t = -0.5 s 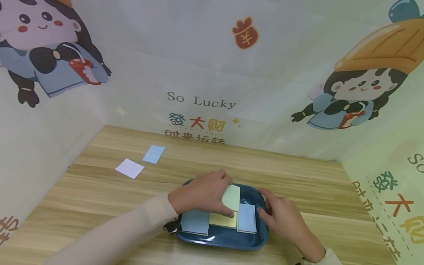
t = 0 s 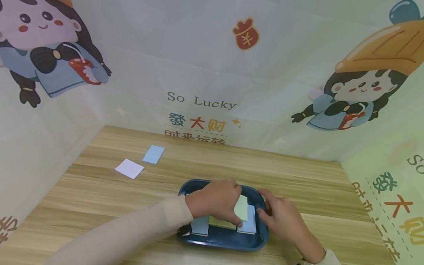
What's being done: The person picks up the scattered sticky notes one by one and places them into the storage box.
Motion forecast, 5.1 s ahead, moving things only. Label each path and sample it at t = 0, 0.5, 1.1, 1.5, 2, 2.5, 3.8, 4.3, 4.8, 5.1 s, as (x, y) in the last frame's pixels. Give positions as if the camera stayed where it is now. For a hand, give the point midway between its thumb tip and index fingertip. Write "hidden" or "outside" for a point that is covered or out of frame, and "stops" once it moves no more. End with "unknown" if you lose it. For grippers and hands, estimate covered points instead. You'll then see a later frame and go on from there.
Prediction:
light green sticky note pad: (240, 208) (248, 216) (251, 219) (250, 219) (246, 218) stops
left hand: (233, 203) (238, 210) (239, 212) (240, 212) (241, 197) (204, 179) (134, 170) stops

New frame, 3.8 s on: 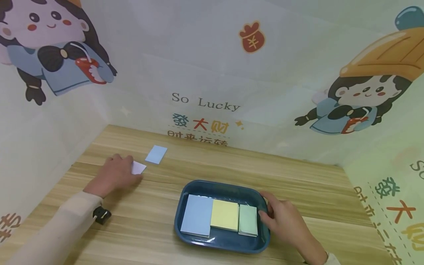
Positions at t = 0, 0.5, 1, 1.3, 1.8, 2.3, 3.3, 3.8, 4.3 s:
pale lavender sticky note pad: (137, 168) (138, 169) (137, 171) (138, 172) (138, 172) (138, 173) (147, 169) (153, 165) (160, 162)
left hand: (136, 169) (135, 170) (136, 170) (136, 171) (137, 170) (135, 173) (144, 173) (150, 165) (154, 164)

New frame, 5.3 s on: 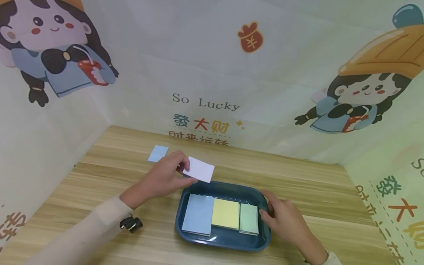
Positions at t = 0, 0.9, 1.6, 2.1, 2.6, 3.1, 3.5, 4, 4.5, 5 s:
pale lavender sticky note pad: (199, 169) (234, 202) (246, 214) (248, 214) stops
left hand: (188, 172) (220, 200) (231, 211) (232, 210) (227, 216) (227, 218) (224, 204) (203, 174) (176, 157) (167, 152)

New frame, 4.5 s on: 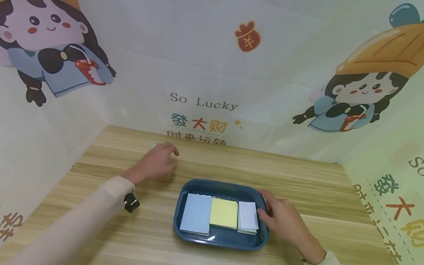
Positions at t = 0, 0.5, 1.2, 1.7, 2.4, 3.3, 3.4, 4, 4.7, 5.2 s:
small light blue sticky note pad: (154, 147) (161, 151) (161, 152) (161, 156) (160, 159) (181, 159) (184, 160) (211, 171) (239, 193) (250, 209)
left hand: (175, 157) (165, 152) (162, 153) (158, 156) (159, 160) (177, 161) (181, 162) (204, 172) (230, 192) (239, 205)

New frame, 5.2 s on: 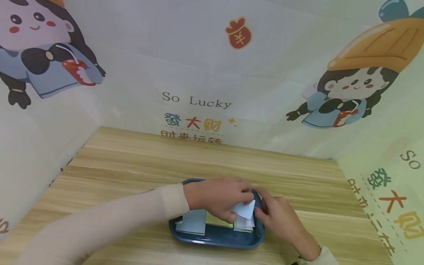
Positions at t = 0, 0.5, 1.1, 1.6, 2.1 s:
small light blue sticky note pad: (244, 208) (243, 213) (238, 217) (241, 218) (243, 219)

